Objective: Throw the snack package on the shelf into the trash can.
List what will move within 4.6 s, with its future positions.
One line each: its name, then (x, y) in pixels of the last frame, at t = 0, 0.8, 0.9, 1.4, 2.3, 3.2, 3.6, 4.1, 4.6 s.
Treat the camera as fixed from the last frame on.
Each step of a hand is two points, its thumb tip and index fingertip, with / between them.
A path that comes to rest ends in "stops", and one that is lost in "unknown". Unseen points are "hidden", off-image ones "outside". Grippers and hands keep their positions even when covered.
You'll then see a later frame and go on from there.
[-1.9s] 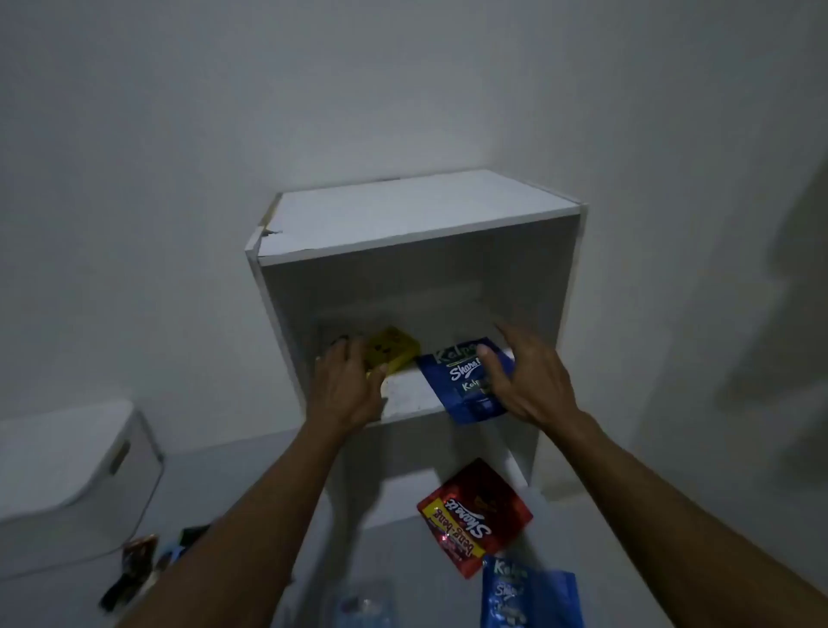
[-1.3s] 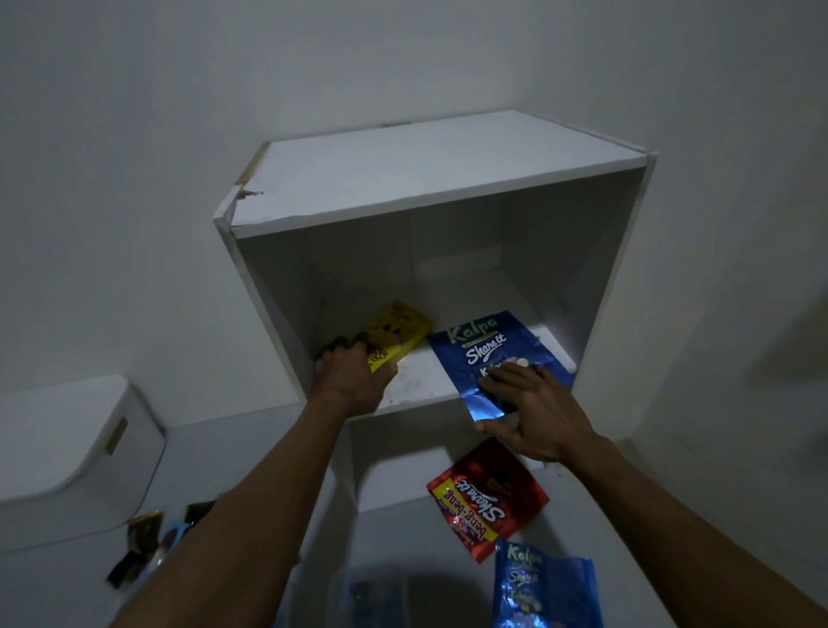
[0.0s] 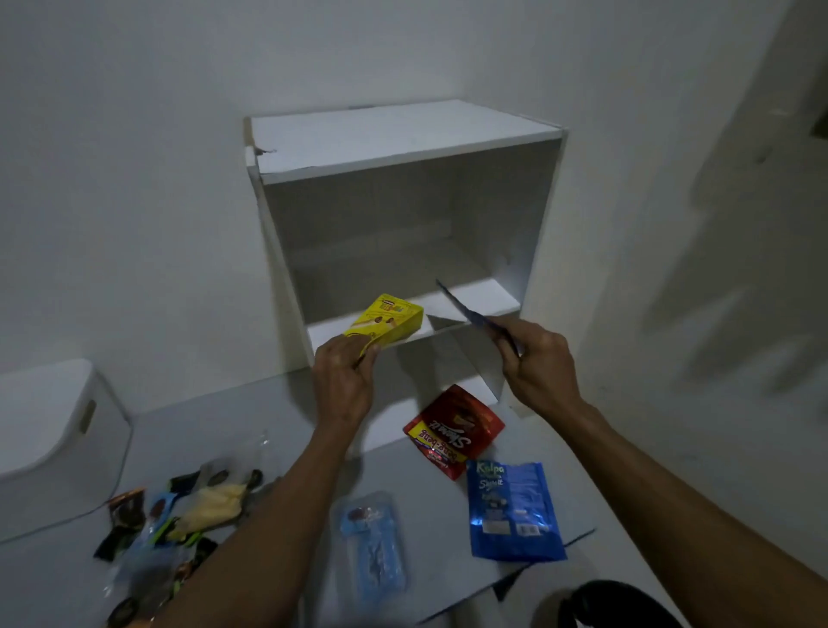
yellow snack box: (386, 322) (607, 412) (618, 449) (622, 607) outside stops
blue Kalpa snack pouch: (474, 316) (763, 508) (761, 555) outside outside stops
red snack pouch: (453, 430) (453, 430) (453, 430) (453, 430) (453, 430) (451, 436) (447, 451) (446, 439) (485, 437)
blue Kalpa snack pouch: (514, 510) (514, 510) (514, 510) (514, 510) (514, 510) (508, 509) (501, 509) (507, 496) (614, 494)
left hand: (373, 347)/(370, 345) (627, 431)/(624, 428) (653, 466)/(645, 464) (708, 600)/outside (555, 506)/(538, 500) (437, 429)/(414, 426) (427, 430)/(410, 426) (425, 412)/(416, 419) (500, 428)/(496, 430)
right hand: (496, 333)/(487, 315) outside outside outside (652, 504)/(649, 499) (521, 476)/(550, 476) (514, 472)/(538, 473) (523, 469)/(545, 462) (647, 487)/(639, 499)

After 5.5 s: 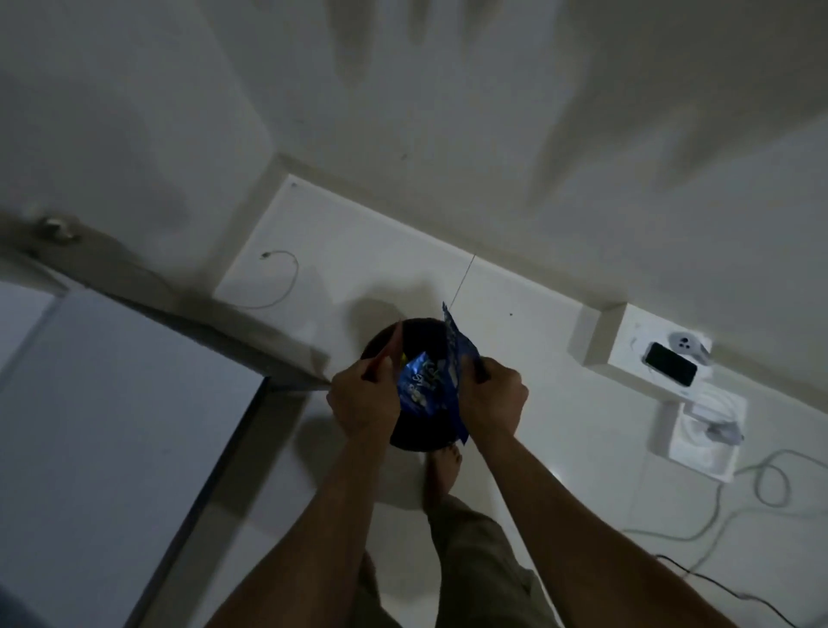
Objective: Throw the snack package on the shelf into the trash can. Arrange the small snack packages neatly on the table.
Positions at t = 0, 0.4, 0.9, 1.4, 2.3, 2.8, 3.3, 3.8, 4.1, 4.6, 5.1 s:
red snack pouch: (389, 352) (425, 387) (425, 387) hidden hidden hidden hidden hidden hidden hidden hidden
blue Kalpa snack pouch: (457, 366) (442, 433) (414, 560) hidden hidden hidden hidden hidden hidden hidden hidden
left hand: (386, 356)/(384, 364) (383, 367)/(368, 373) (150, 507)/(131, 490) outside outside outside outside unknown
right hand: (471, 356)/(461, 378) (459, 359)/(469, 355) (278, 412)/(304, 383) outside outside outside outside unknown

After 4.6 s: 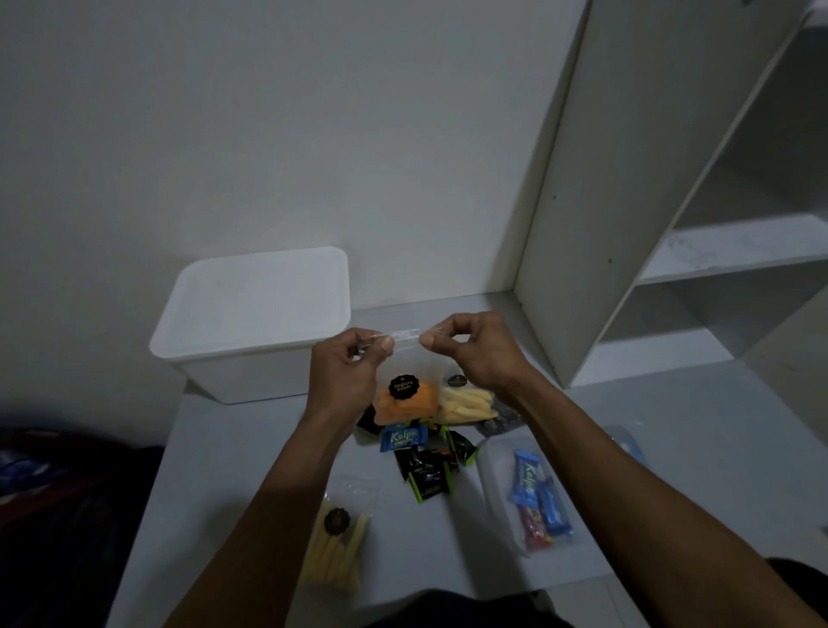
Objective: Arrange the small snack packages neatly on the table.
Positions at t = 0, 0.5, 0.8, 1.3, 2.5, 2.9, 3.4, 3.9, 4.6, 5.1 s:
clear zip bag of orange snacks: (405, 382) (414, 381) (421, 373) (409, 381) (402, 389) (400, 386) (406, 381) (413, 386) (463, 328) (473, 272)
left hand: (387, 341)/(389, 344) (395, 340)/(396, 343) (392, 337)/(393, 338) (384, 334)/(387, 342) (384, 340)/(394, 359) (386, 344)/(395, 357) (397, 362)/(407, 361) (375, 334)/(367, 326) (439, 298)/(439, 296) (454, 261)/(457, 261)
right hand: (421, 337)/(426, 341) (437, 335)/(438, 342) (443, 329)/(444, 337) (427, 335)/(432, 341) (405, 346)/(400, 357) (408, 353)/(404, 362) (418, 352)/(416, 365) (441, 345)/(440, 352) (491, 291)/(492, 297) (489, 252)/(495, 256)

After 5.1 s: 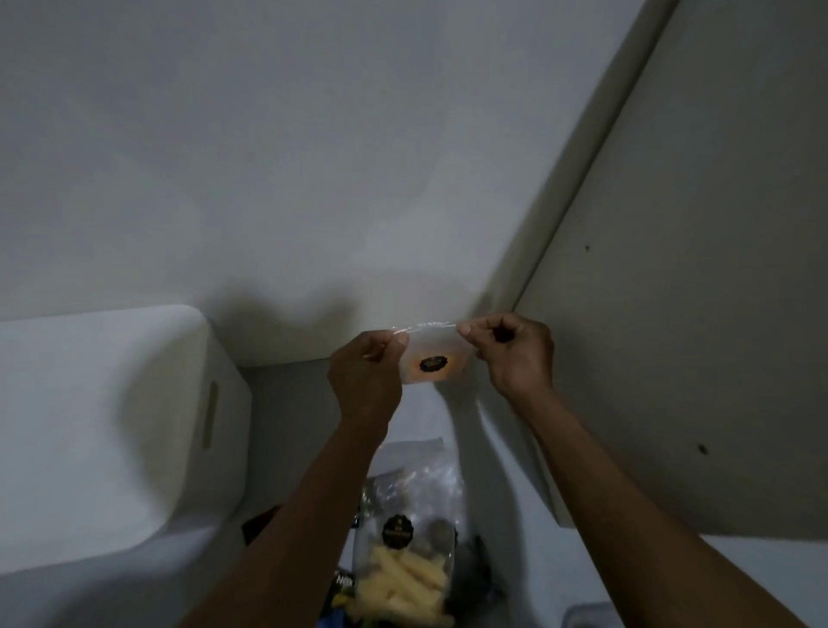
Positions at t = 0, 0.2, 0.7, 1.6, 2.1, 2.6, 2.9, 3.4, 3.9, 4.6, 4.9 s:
left hand: (402, 338)/(405, 340) (401, 323)/(399, 326) (388, 337)/(381, 348) outside outside outside outside outside outside outside outside
right hand: (462, 324)/(471, 331) (454, 313)/(465, 321) (456, 334)/(474, 333) outside outside outside outside outside outside outside outside

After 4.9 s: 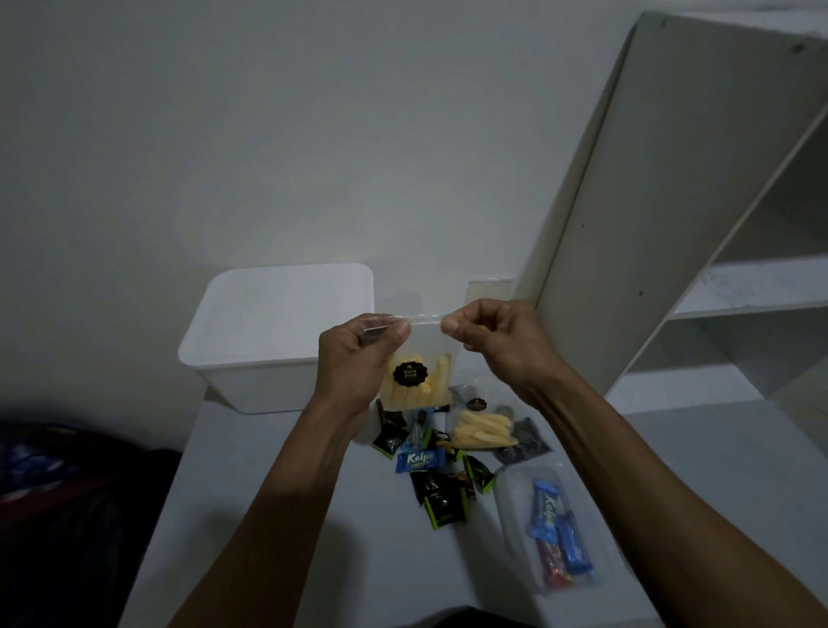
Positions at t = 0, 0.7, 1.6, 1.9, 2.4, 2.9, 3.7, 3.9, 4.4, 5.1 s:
small clear zip bag of yellow sticks: (415, 368) (428, 364) (421, 368) (423, 369) (414, 378) (418, 374) (447, 386) (464, 381) (451, 305) (434, 305)
left hand: (407, 326)/(404, 325) (395, 320)/(398, 322) (405, 311)/(402, 317) (405, 320)/(414, 337) (407, 331)/(415, 344) (399, 334)/(404, 350) (416, 343)/(416, 341) (433, 345)/(434, 344) (428, 288)/(428, 284) (414, 286)/(412, 291)
right hand: (443, 320)/(447, 328) (440, 315)/(440, 324) (429, 323)/(437, 337) (423, 330)/(423, 347) (421, 343)/(420, 355) (440, 354)/(439, 368) (491, 349)/(488, 357) (504, 345)/(500, 352) (475, 282)/(475, 288) (452, 282)/(454, 287)

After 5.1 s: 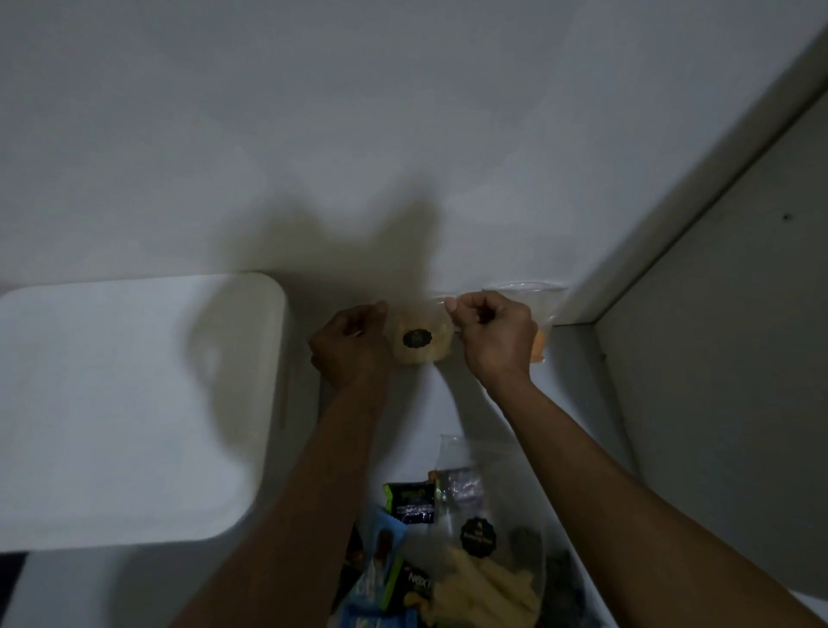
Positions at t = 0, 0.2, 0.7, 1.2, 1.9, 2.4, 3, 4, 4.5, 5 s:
larger clear zip bag of yellow sticks: (485, 550) (485, 550) (485, 550) (485, 550) (495, 539) outside outside outside outside outside
left hand: (380, 305)/(377, 313) (382, 303)/(370, 314) (389, 406)/(376, 402) outside (466, 535)/(448, 527) (409, 627)/outside unknown
right hand: (451, 298)/(456, 307) (455, 303)/(462, 307) (494, 419)/(501, 409) outside (526, 545)/(539, 512) outside/(573, 623) unknown

